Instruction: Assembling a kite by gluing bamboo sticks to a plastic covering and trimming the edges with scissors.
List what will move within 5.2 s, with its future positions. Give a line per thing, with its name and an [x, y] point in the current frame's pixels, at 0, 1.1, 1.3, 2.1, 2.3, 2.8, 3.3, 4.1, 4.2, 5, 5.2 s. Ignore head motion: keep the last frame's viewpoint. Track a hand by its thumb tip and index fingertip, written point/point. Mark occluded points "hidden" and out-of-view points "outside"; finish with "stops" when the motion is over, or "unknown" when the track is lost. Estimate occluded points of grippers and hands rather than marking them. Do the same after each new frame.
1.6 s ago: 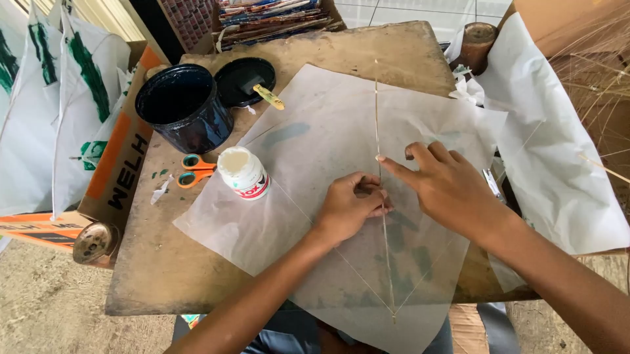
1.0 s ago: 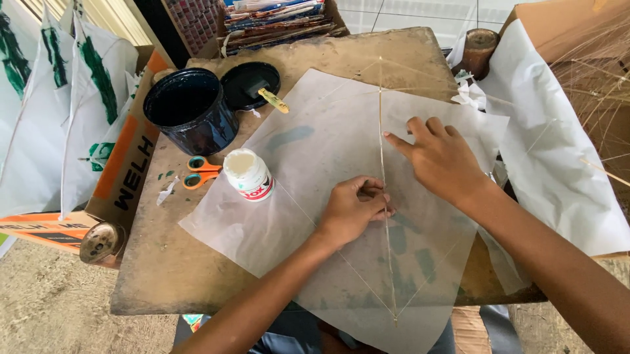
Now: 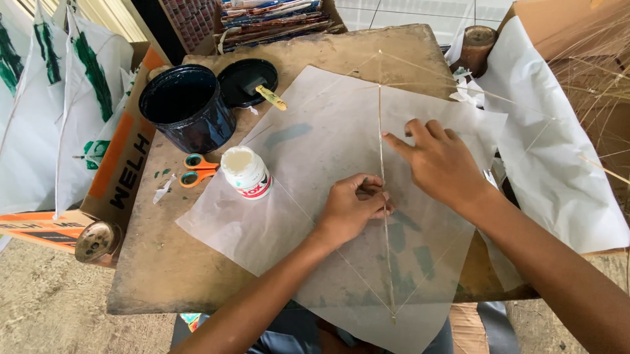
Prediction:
right hand: [418, 148]/[389, 138] [405, 121]/[383, 115] [407, 151]/[383, 146] [408, 120]/[391, 114] [409, 121]/[392, 116] [426, 162]/[394, 158] [424, 156]/[393, 150] [425, 153]/[395, 146] [424, 154]/[393, 145] [414, 155]/[389, 133] [418, 160]/[386, 139]

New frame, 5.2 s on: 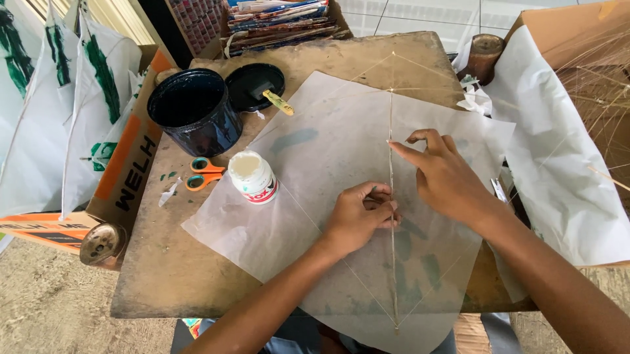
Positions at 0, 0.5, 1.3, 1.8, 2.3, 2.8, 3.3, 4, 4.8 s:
bamboo kite frame with string: [392, 183] [391, 190] [391, 198] [399, 197] [393, 214] [398, 201] [398, 200] [404, 197] [405, 192]
left hand: [399, 209]/[398, 197] [394, 209]/[396, 197] [397, 214]/[395, 202] [406, 205]/[401, 202] [377, 148]/[382, 141] [374, 115]/[379, 117] [379, 113]/[379, 119] [383, 108]/[379, 112] [384, 106]/[382, 108]
right hand: [425, 167]/[393, 146] [440, 145]/[403, 122] [419, 130]/[391, 124] [424, 113]/[397, 88] [420, 123]/[399, 91] [430, 112]/[408, 85] [406, 137]/[410, 81] [410, 149]/[412, 82] [431, 139]/[419, 65]

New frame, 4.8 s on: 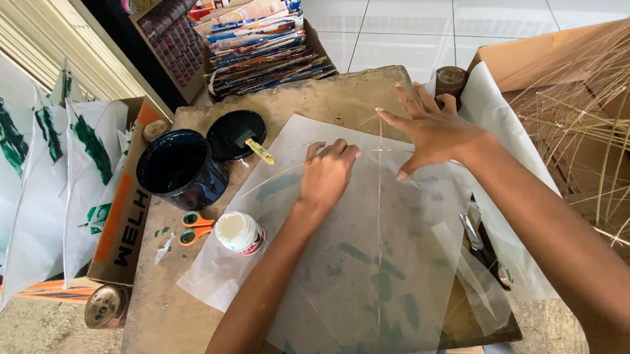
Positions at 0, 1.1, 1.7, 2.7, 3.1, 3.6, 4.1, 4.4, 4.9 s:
bamboo kite frame with string: [380, 232] [377, 229] [379, 229] [349, 218] [344, 215] [353, 230] [359, 231] [358, 230] [355, 236]
left hand: [354, 153]/[353, 155] [350, 150]/[350, 150] [352, 149]/[351, 150] [324, 134]/[331, 137] [372, 148]/[391, 121] [472, 180]/[483, 186] [478, 174]/[484, 187] [474, 177]/[479, 185] [464, 181]/[469, 189]
right hand: [397, 183]/[382, 115] [394, 174]/[377, 115] [397, 185]/[378, 130] [470, 171]/[453, 141] [499, 204]/[472, 181] [517, 225]/[506, 201] [526, 228]/[517, 212] [528, 232]/[512, 206] [522, 242]/[520, 222]

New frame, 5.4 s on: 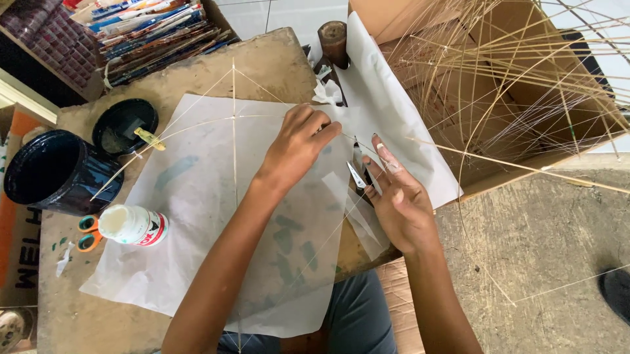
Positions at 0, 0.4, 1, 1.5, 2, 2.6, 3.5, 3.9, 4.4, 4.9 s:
bamboo kite frame with string: [236, 199] [237, 200] [236, 202] [234, 201] [239, 205] [241, 208] [257, 199] [260, 206] [254, 209] [211, 242]
left hand: [327, 125]/[338, 130] [326, 121]/[338, 127] [326, 124]/[336, 127] [323, 122]/[335, 124] [327, 125]/[342, 125] [330, 129]/[344, 129] [332, 129]/[343, 128] [342, 135]/[350, 133] [340, 128]/[349, 95] [235, 88]/[219, 101]
right hand: [392, 192]/[380, 146] [440, 198]/[383, 145] [451, 196]/[387, 146] [444, 180]/[376, 150] [452, 180]/[380, 166] [450, 183]/[380, 152] [438, 175]/[375, 145] [452, 178]/[389, 141] [488, 230]/[458, 156] [340, 240]/[330, 180]

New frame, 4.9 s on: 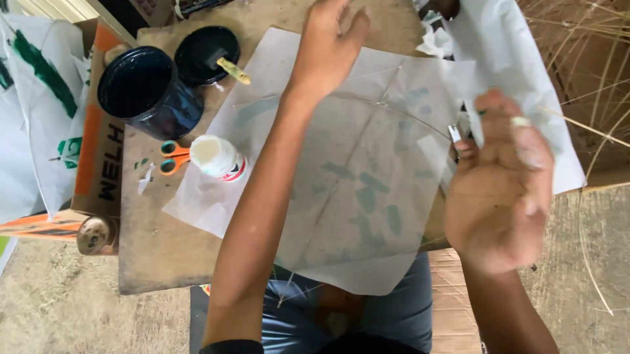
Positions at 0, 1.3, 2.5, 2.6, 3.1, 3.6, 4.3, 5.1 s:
bamboo kite frame with string: [340, 179] [349, 184] [346, 196] [344, 198] [314, 202] [292, 197] [302, 199] [304, 200]
white glue jar with red label: [219, 158] [219, 158] [195, 161] [198, 160] [146, 189] [119, 201] [72, 222] [72, 222]
left hand: [362, 12]/[342, 26] [229, 125]/[231, 122] [216, 154]/[194, 129] [216, 151]/[197, 131] [170, 177]/[147, 161] [140, 178]/[108, 168] [158, 156]/[156, 157] [158, 156]/[152, 160]
right hand: [521, 201]/[521, 127] [289, 83]/[268, 72] [271, 107]/[254, 97] [268, 110]/[251, 100] [230, 128]/[211, 120] [204, 133]/[182, 125] [180, 135]/[171, 127] [189, 147]/[179, 141]

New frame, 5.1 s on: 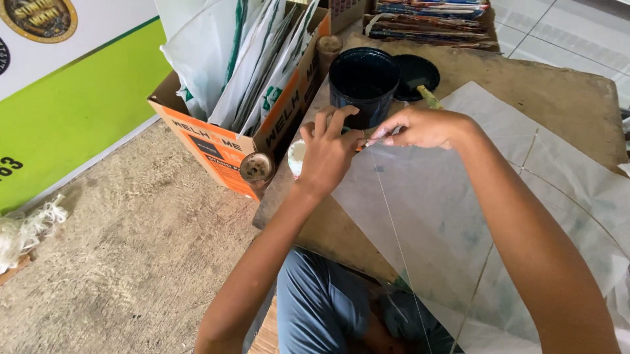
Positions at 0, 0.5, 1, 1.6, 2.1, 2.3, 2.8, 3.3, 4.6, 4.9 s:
bamboo kite frame with string: [490, 246] [493, 247] [495, 247] [486, 238] [475, 239] [475, 238] [469, 247] [466, 244] [465, 256] [464, 262]
left hand: [359, 140]/[356, 141] [368, 128]/[354, 134] [352, 139]/[347, 137] stops
right hand: [383, 145]/[373, 136] [377, 148]/[372, 143] [380, 143]/[370, 133] [392, 127]/[376, 130] [388, 123]/[369, 126] [390, 119]/[372, 122] [391, 121]/[370, 118] [390, 120]/[370, 119] [383, 120]/[374, 121] [379, 124]/[369, 122]

